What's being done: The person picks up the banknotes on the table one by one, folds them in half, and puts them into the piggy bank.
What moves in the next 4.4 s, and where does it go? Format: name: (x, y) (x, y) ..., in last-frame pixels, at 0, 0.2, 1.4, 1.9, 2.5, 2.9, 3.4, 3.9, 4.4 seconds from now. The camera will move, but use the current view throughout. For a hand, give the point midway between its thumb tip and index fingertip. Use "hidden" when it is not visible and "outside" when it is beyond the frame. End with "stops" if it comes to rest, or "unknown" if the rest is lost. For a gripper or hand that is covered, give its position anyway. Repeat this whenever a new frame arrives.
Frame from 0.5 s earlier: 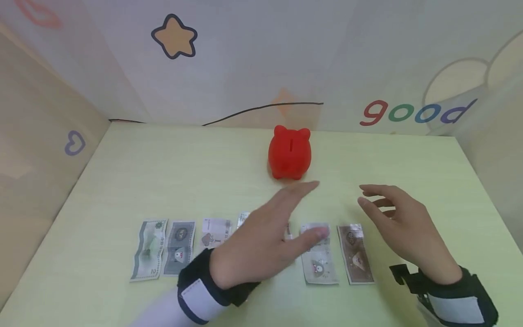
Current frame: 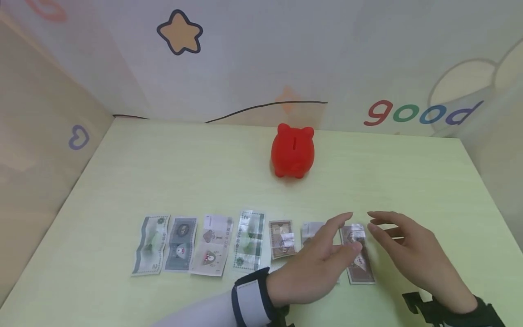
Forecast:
dark brown banknote: (358, 254) (358, 254) (358, 254) (363, 255) (363, 250) (350, 239) (314, 210) (292, 200) (291, 194)
left hand: (356, 223) (354, 222) (353, 225) (354, 224) (353, 223) (332, 209) (296, 195) (283, 187) (282, 186)
right hand: (365, 216) (366, 222) (362, 227) (367, 226) (371, 219) (359, 208) (325, 182) (305, 174) (303, 184)

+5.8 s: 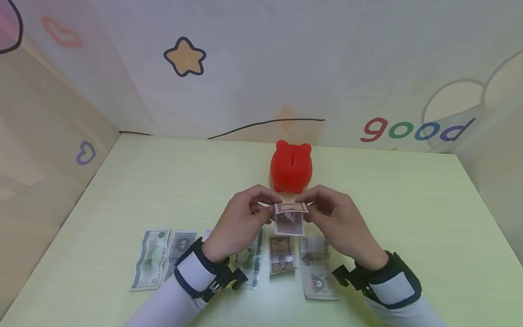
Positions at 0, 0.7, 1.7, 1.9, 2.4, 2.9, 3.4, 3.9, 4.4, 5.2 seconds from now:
dark brown banknote: (289, 218) (289, 218) (292, 213) (290, 213) (289, 213) (288, 210) (290, 208) (289, 207) (289, 212) (288, 211)

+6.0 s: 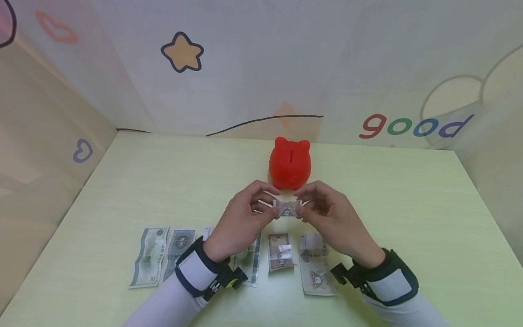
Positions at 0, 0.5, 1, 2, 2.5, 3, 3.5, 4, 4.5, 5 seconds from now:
left hand: (281, 200) (281, 200) (282, 200) (282, 202) (282, 203) (283, 205) (284, 205) (290, 207) (290, 213) (288, 213)
right hand: (296, 200) (297, 201) (297, 201) (296, 203) (297, 205) (297, 206) (294, 207) (295, 206) (292, 209) (292, 213)

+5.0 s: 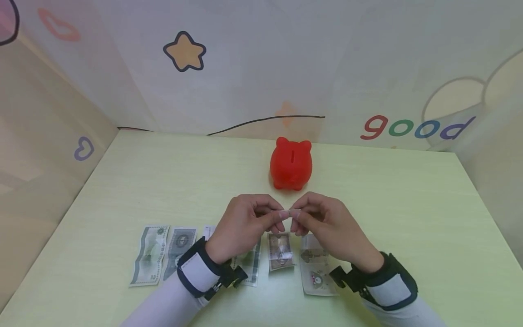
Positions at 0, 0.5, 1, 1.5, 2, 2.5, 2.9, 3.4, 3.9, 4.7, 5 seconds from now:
dark brown banknote: (289, 213) (292, 212) (289, 212) (287, 216) (302, 196) (312, 167) (305, 157) (297, 156) (296, 152) hidden hidden
left hand: (289, 213) (292, 212) (290, 213) (283, 219) (278, 196) (281, 164) (296, 156) stops
right hand: (293, 213) (295, 212) (293, 211) (291, 214) (308, 193) (318, 167) (310, 154) (301, 150) stops

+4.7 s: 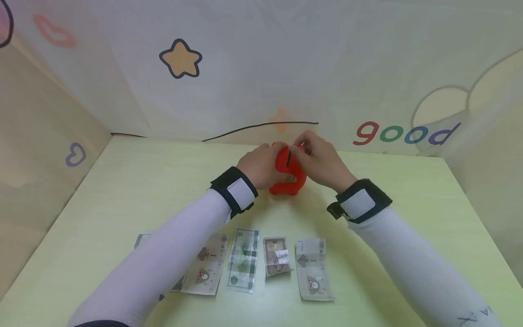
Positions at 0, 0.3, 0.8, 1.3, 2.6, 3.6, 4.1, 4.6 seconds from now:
left hand: (292, 164) (292, 163) (292, 164) (292, 164) (292, 161) (298, 214) (299, 237) (298, 241)
right hand: (294, 152) (293, 155) (293, 160) (292, 160) (291, 162) (310, 198) (313, 232) (316, 241)

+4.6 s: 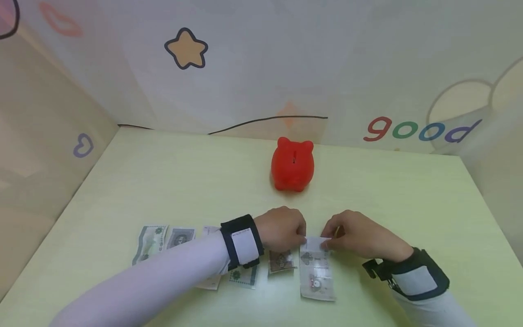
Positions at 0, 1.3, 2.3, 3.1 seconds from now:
pale beige banknote: (316, 268) (305, 218) (295, 183) (293, 182)
left hand: (303, 239) (296, 205) (284, 174) (283, 171)
right hand: (321, 240) (314, 192) (309, 166) (308, 168)

